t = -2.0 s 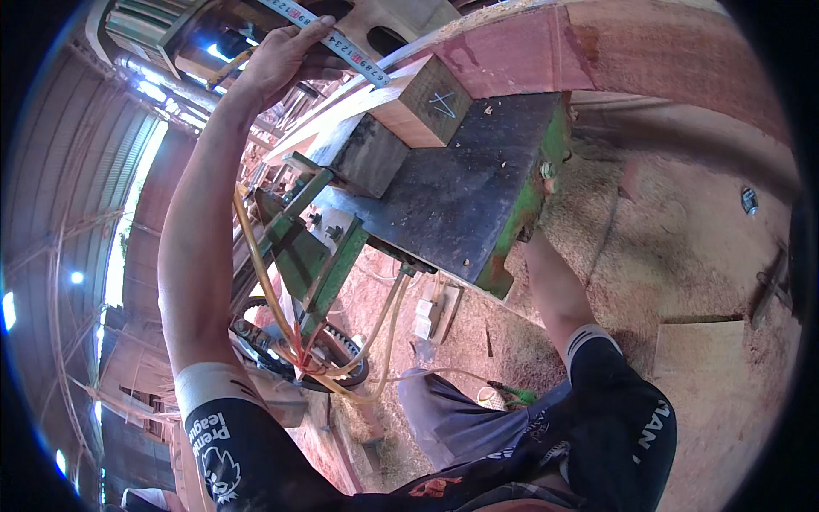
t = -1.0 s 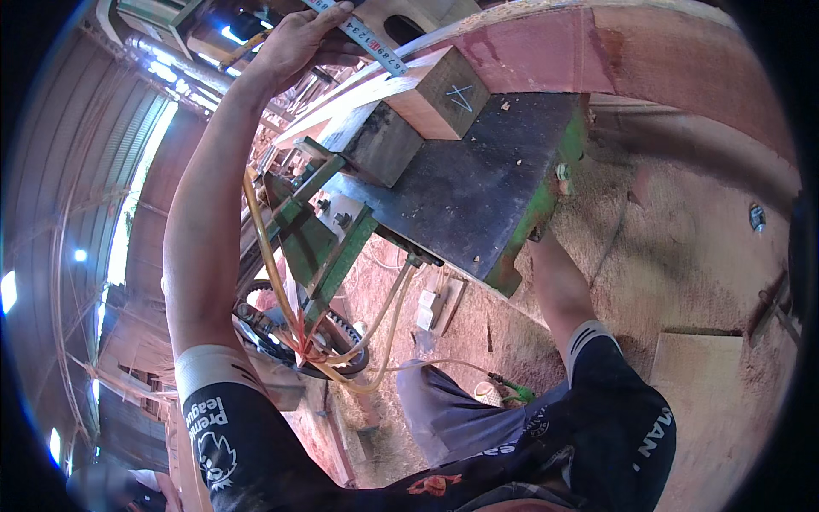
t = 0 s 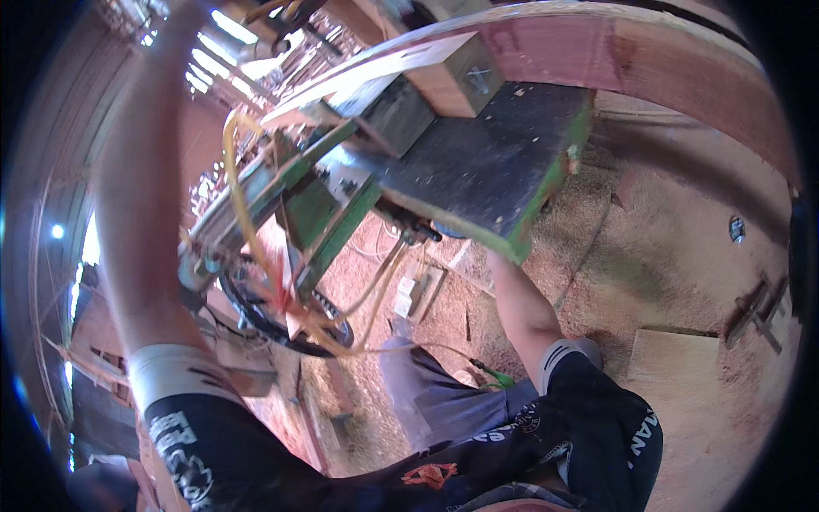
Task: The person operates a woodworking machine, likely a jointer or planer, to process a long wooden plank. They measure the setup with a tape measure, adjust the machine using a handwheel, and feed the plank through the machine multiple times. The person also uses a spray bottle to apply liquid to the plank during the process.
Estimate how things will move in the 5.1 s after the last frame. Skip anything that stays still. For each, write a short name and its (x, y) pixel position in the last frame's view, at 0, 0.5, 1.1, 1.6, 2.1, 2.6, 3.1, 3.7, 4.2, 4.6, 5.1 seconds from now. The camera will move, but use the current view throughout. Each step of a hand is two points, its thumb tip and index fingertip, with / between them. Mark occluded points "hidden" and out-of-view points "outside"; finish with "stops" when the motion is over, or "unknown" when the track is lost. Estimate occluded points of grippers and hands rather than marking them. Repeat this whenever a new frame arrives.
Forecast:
long steel ruler: (209, 196) (182, 363) (352, 362) (354, 411) (310, 357) (282, 326) (296, 349) (322, 311) stops
green air blow gun: (502, 380) (502, 380) (502, 380) (502, 380) (496, 384) (498, 389) (412, 379) (335, 363) (356, 314) stops
large black handwheel with crank: (284, 307) (284, 307) (284, 307) (284, 307) (284, 307) (284, 307) (284, 307) (284, 307) (296, 298) (321, 319) (303, 318)
small black handwheel: (456, 228) (496, 193) hidden hidden hidden (378, 196) (378, 196) hidden hidden hidden hidden
left hand: outside (200, 356)/(215, 354) (347, 397)/(357, 399) (306, 467)/(317, 474) (264, 387)/(272, 394) (244, 350)/(249, 356) (258, 380)/(260, 376) (245, 318)/(265, 327) (258, 291)/(268, 248) (278, 302)/(291, 273) (275, 288)/(291, 261)
right hand: (492, 196)/(490, 205) (508, 191)/(503, 197) (530, 254)/(543, 237) (345, 383)/(366, 355) (375, 370)/(409, 358) (392, 354)/(420, 360) (243, 341)/(251, 354) (199, 340)/(215, 337) (304, 337)/(338, 328) (350, 346)/(358, 345) (332, 340)/(351, 349)

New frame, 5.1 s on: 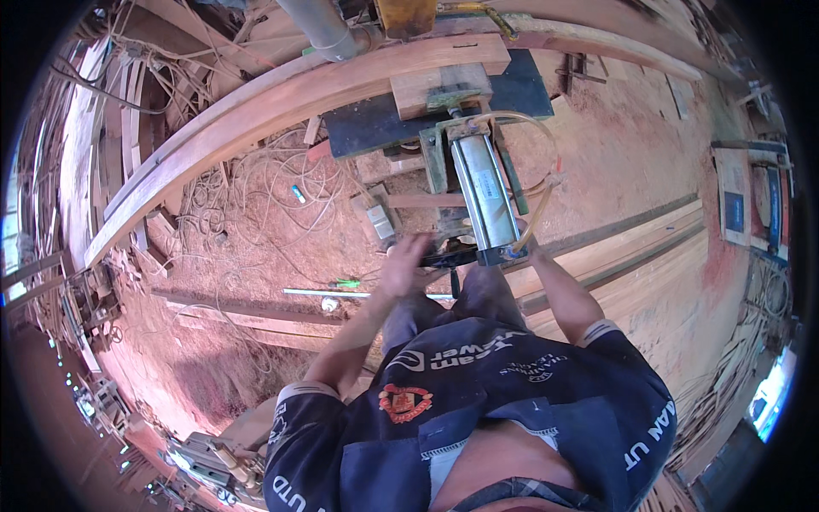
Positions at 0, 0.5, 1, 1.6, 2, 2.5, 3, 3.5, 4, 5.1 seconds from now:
large black handwheel with crank: (463, 255) (461, 253) (451, 251) (457, 251) (457, 248) (456, 250) (455, 251) (446, 248) stops
left hand: (435, 267)/(428, 236) (440, 272)/(426, 239) (434, 268)/(414, 240) (436, 260)/(427, 252) (434, 261)/(433, 245) (425, 261)/(426, 249) (426, 263)/(425, 254) (418, 263)/(420, 251) (421, 261)/(422, 249) (430, 261)/(429, 246)
right hand: (502, 231)/(500, 230) (495, 250)/(500, 232) (479, 262)/(486, 236) (479, 257)/(497, 240) (476, 258)/(499, 241) (475, 258)/(498, 242) (476, 256)/(495, 238) stops

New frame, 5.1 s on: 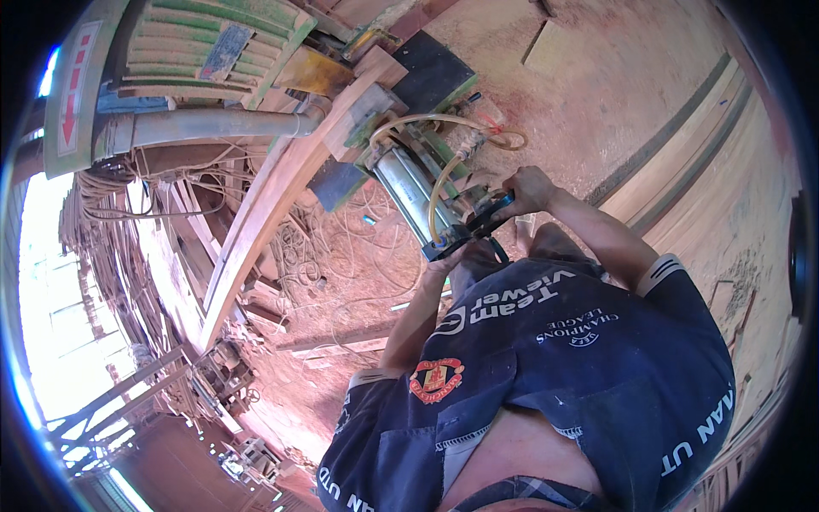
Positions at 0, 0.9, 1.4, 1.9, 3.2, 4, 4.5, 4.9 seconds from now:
left hand: (470, 243)/(466, 229) (487, 228)/(481, 219) (488, 225)/(480, 218) (471, 235)/(466, 224) (483, 231)/(476, 216) (472, 243)/(467, 224) (469, 246)/(462, 225) (474, 239)/(467, 218)

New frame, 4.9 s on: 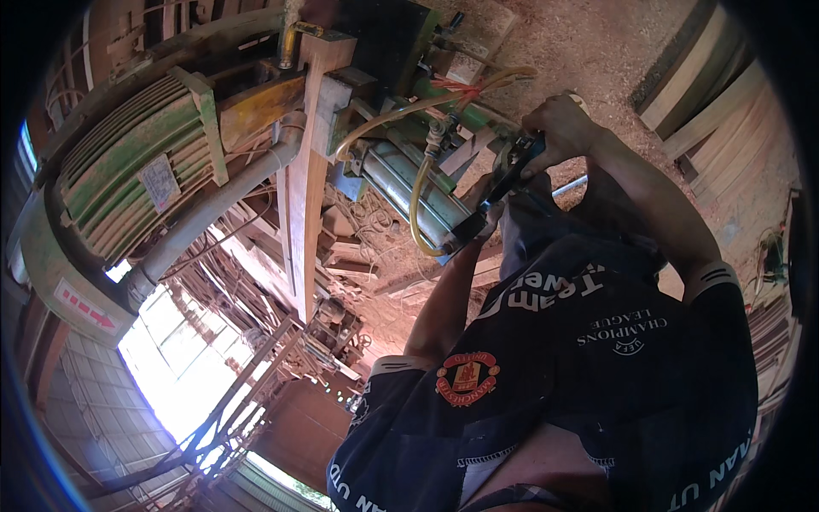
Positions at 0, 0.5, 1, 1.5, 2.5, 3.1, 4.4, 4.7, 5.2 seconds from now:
left hand: (504, 197)/(493, 170) (507, 189)/(494, 169) (507, 195)/(492, 175) (500, 192)/(490, 176) (498, 181)/(491, 167) (489, 183)/(487, 174) (501, 212)/(483, 182) (506, 194)/(494, 170) (504, 183)/(491, 162)
right hand: (529, 177)/(539, 134) (535, 157)/(544, 129) (527, 180)/(538, 137) (528, 181)/(537, 140) (544, 147)/(542, 120) (533, 164)/(546, 126) (516, 189)/(523, 149) (517, 177)/(520, 153) (516, 178)/(515, 160)

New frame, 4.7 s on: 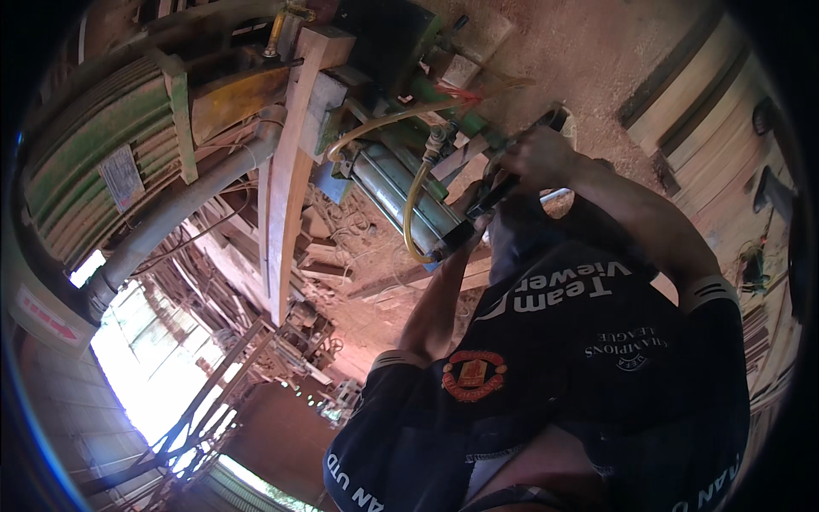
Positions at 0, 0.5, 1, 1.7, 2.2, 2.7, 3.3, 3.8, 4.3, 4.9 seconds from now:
large black handwheel with crank: (507, 173) (506, 176) (511, 168) (508, 171) (506, 173) (500, 188) (507, 178) (509, 179) (505, 182) (515, 172)
left hand: (497, 205)/(484, 179) (496, 194)/(482, 171) (502, 194)/(489, 169) (498, 198)/(487, 172) (499, 208)/(488, 183) (496, 207)/(485, 182) (493, 206)/(482, 183) (494, 214)/(484, 191) (486, 232)/(475, 227) (518, 236)/(518, 235)
right hand: (510, 188)/(514, 164) (509, 190)/(508, 171) (511, 193)/(513, 172) (503, 203)/(505, 176) (501, 205)/(509, 179) (515, 191)/(525, 160) (503, 195)/(484, 159) (514, 182)/(512, 162) (520, 162)/(520, 152) (558, 131)/(565, 118)

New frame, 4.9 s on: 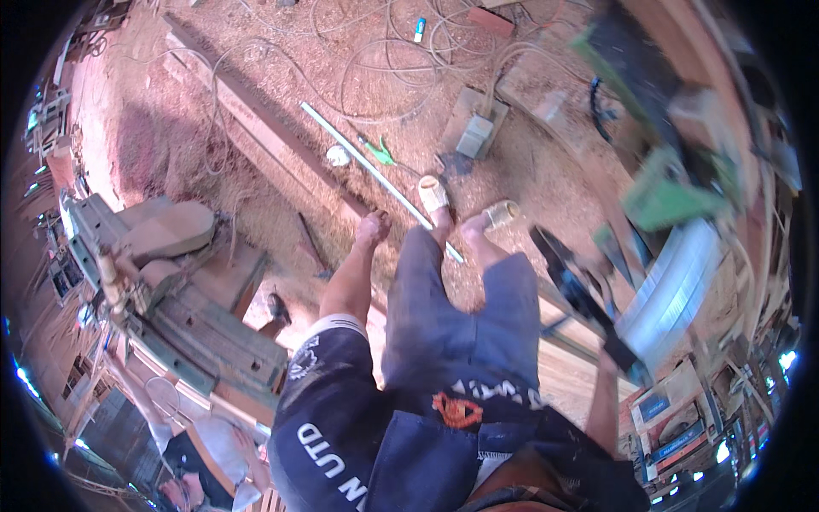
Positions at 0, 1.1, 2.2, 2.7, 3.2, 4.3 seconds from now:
green air blow gun: (380, 154) (364, 149) (633, 325) (764, 236) (740, 298) (776, 236)
left hand: (390, 218)/(384, 212) (379, 165)/(380, 142) (649, 353)/(641, 269) (763, 278)/(782, 247) (742, 326)/(748, 305) (696, 420)/(697, 408)
right hand: (616, 323)/(623, 326) (591, 308)/(604, 304) (521, 244)/(524, 236) (543, 268)/(537, 264) (694, 334)/(696, 313) (770, 228)/(776, 222)

